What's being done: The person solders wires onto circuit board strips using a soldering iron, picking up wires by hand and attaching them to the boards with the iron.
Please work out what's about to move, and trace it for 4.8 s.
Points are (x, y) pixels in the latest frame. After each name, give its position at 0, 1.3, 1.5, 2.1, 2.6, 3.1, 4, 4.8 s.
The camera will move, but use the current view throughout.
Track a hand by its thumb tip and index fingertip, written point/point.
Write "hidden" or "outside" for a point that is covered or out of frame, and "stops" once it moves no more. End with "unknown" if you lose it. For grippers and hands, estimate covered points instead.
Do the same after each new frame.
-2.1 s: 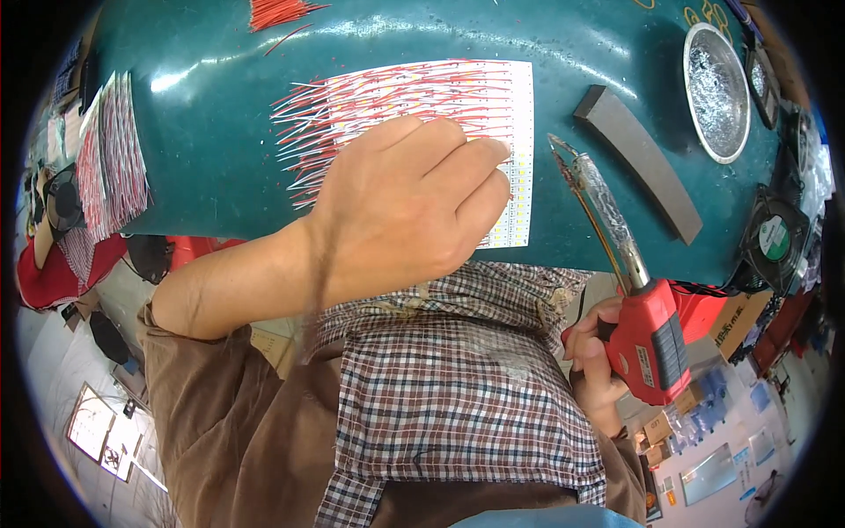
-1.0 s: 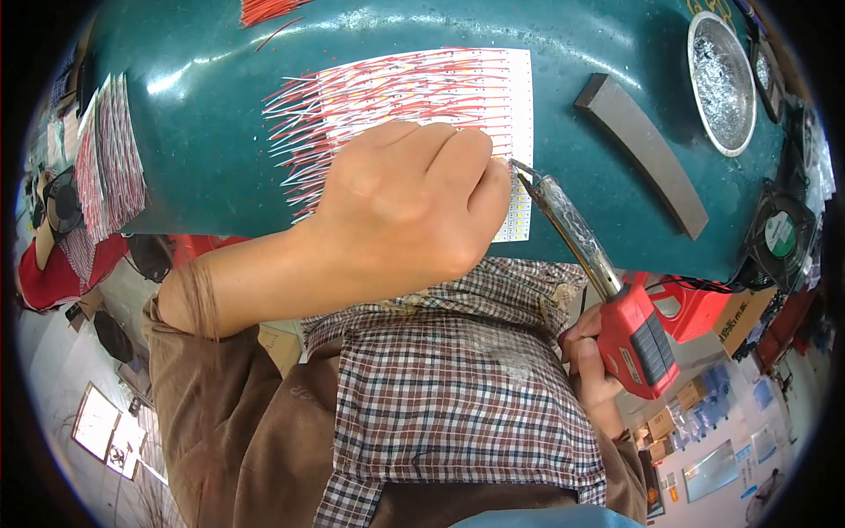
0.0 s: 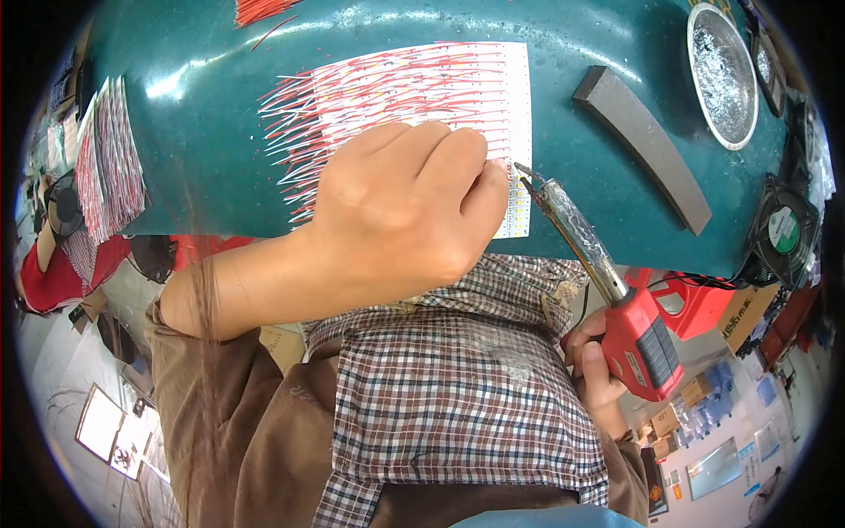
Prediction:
left hand: (449, 190)/(494, 161) (453, 194)/(497, 169) (463, 191)/(496, 170) (454, 207)/(498, 178) (452, 205)/(494, 179) (455, 203)/(498, 182) (451, 214)/(497, 186) (454, 205)/(493, 193)
right hand: (580, 346)/(584, 331) (582, 348)/(582, 340) (582, 347)/(582, 340) (593, 350)/(591, 330) (591, 350)/(587, 341) (584, 353)/(585, 349) (596, 352)/(594, 346) (582, 358)/(584, 350)

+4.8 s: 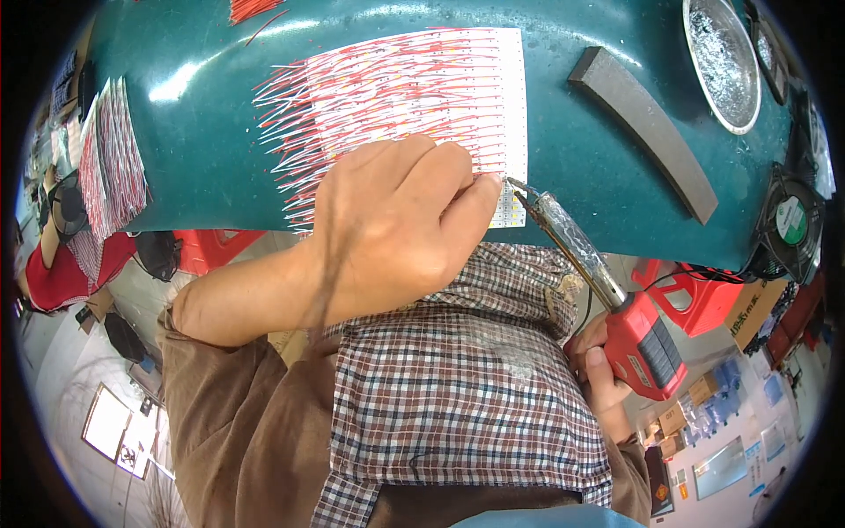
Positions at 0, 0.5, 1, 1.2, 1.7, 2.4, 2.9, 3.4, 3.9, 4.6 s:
red soldering gun: (630, 317) (635, 320) (654, 311) (662, 308) (661, 306) (649, 323) (627, 324) (622, 319) (635, 322) (622, 324)
small bunch of red wires: hidden hidden hidden hidden (277, 13) (488, 179) (497, 187) (499, 188) hidden hidden
left hand: (449, 194)/(488, 180) (452, 193)/(488, 177) (449, 201)/(479, 176) (395, 102)/(406, 86) (265, 14)/(246, 14) (420, 173)/(460, 160) (437, 206)/(481, 186) (440, 208)/(482, 184) (427, 209)/(475, 184) (447, 212)/(496, 193)
right hand: (586, 352)/(588, 345) (588, 351)/(590, 349) (610, 345)/(605, 343) (618, 343)/(615, 340) (618, 336)/(615, 332) (604, 355)/(603, 339) (581, 355)/(581, 343) (578, 351)/(583, 345) (588, 354)/(591, 351) (581, 354)/(578, 340)

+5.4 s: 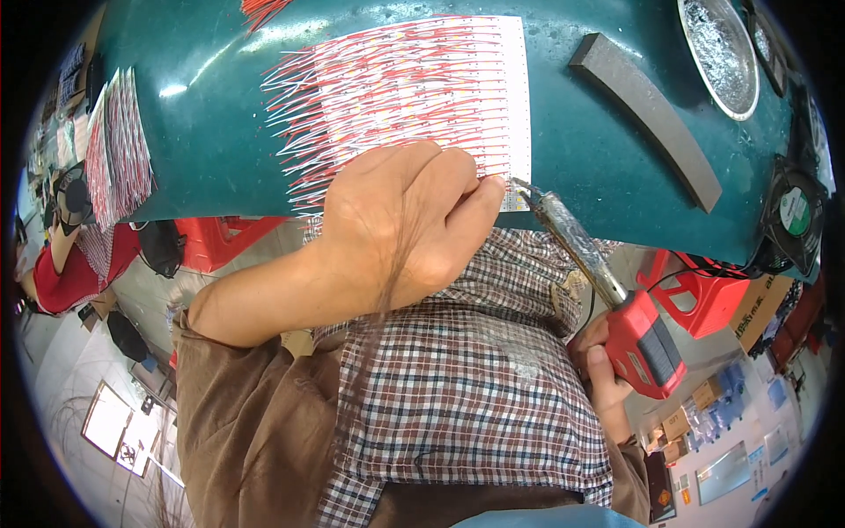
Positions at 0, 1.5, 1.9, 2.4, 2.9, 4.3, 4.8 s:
red soldering gun: (630, 317) (638, 323) (629, 325) (635, 325) (648, 329) (625, 323) (626, 319)
left hand: (453, 199)/(498, 177) (458, 205)/(494, 187) (456, 210)/(491, 194) (457, 208)/(492, 194) (385, 106)/(384, 87) (458, 212)/(486, 197) (459, 205)/(483, 193)

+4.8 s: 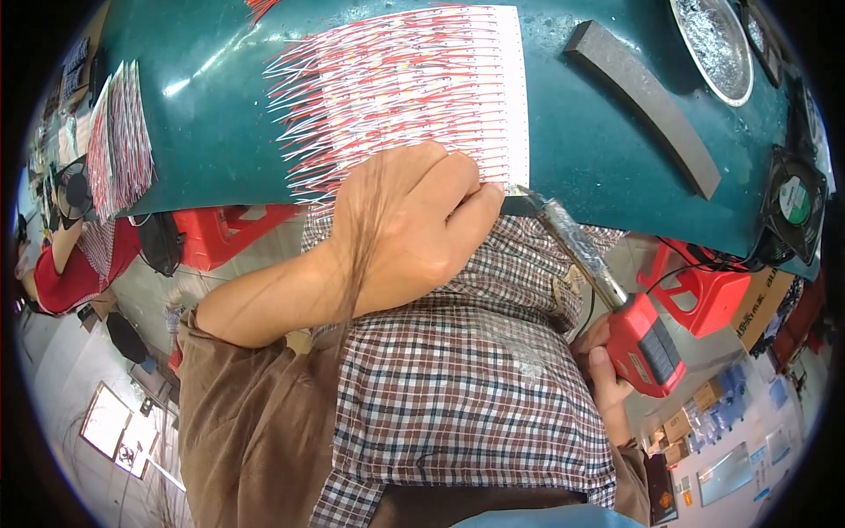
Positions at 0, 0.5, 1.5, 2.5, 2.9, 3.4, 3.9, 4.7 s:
red soldering gun: (631, 318) (642, 310) (794, 296) (732, 242) (729, 231) (735, 222) (722, 138) (606, 176)
small bunch of white wires: hidden hidden hidden hidden hidden outside (473, 50) hidden
left hand: (466, 203)/(490, 190) (468, 194)/(490, 181) outside outside outside outside (464, 50)/(484, 58) (537, 179)/(545, 191)
right hand: (589, 350)/(587, 338) (598, 343)/(601, 328) (742, 304)/(749, 285) (689, 270)/(705, 263) (683, 263)/(698, 253) (687, 258)/(706, 242) (629, 197)/(666, 161) (566, 210)/(633, 164)

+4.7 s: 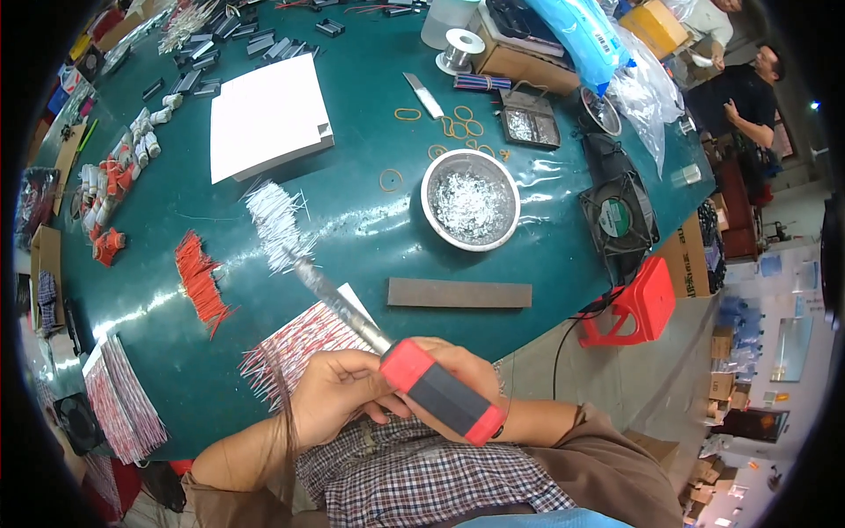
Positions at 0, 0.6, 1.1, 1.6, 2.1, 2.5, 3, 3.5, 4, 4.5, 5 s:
red soldering gun: (407, 366) (501, 302) (498, 326) (488, 322) (485, 323) (494, 317) (574, 253) (506, 318) (499, 316) (493, 322) (491, 322)
left hand: (389, 377)/(401, 377) (335, 339)/(335, 324) (322, 319)/(328, 298) (320, 319)/(327, 300) (320, 319)/(327, 298) (320, 320)/(325, 300) (318, 321)/(319, 303) (322, 322)/(328, 297) stops
right hand: (402, 388)/(409, 357) (459, 360)/(463, 319) (477, 374)/(475, 350) (471, 367)/(469, 359) (469, 368)/(468, 361) (473, 363)/(476, 357) (553, 301)/(557, 288) (490, 364)/(489, 346) (482, 365)/(478, 352) (478, 369)/(476, 361) (477, 369)/(478, 362)

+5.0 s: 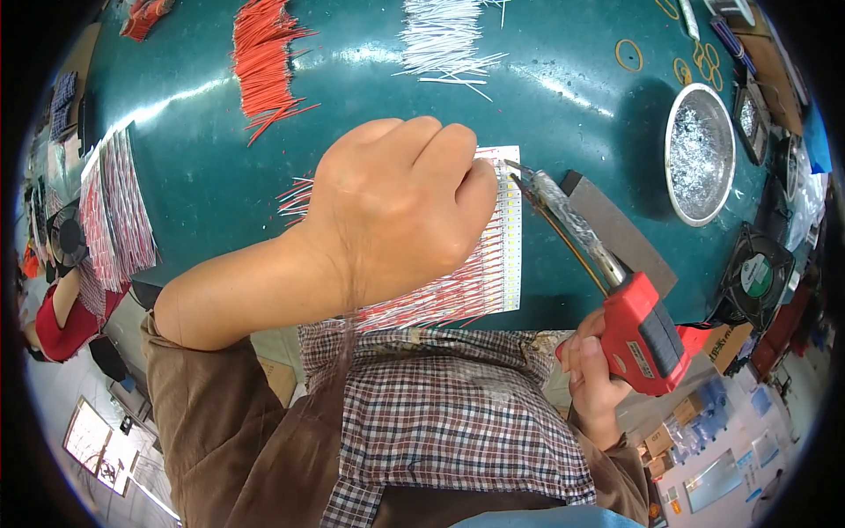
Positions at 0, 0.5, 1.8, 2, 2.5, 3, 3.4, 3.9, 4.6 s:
red soldering gun: (630, 301) (639, 308) (638, 312) (632, 315) (627, 315) (623, 311) (635, 314) (630, 321) (626, 316)
left hand: (446, 189)/(482, 161) (448, 197)/(483, 166) (448, 200)/(480, 173) (445, 207)/(484, 178) (446, 202)/(481, 179) (447, 203)/(481, 180) (448, 204)/(479, 181) (445, 216)/(482, 184) (442, 206)/(477, 180)

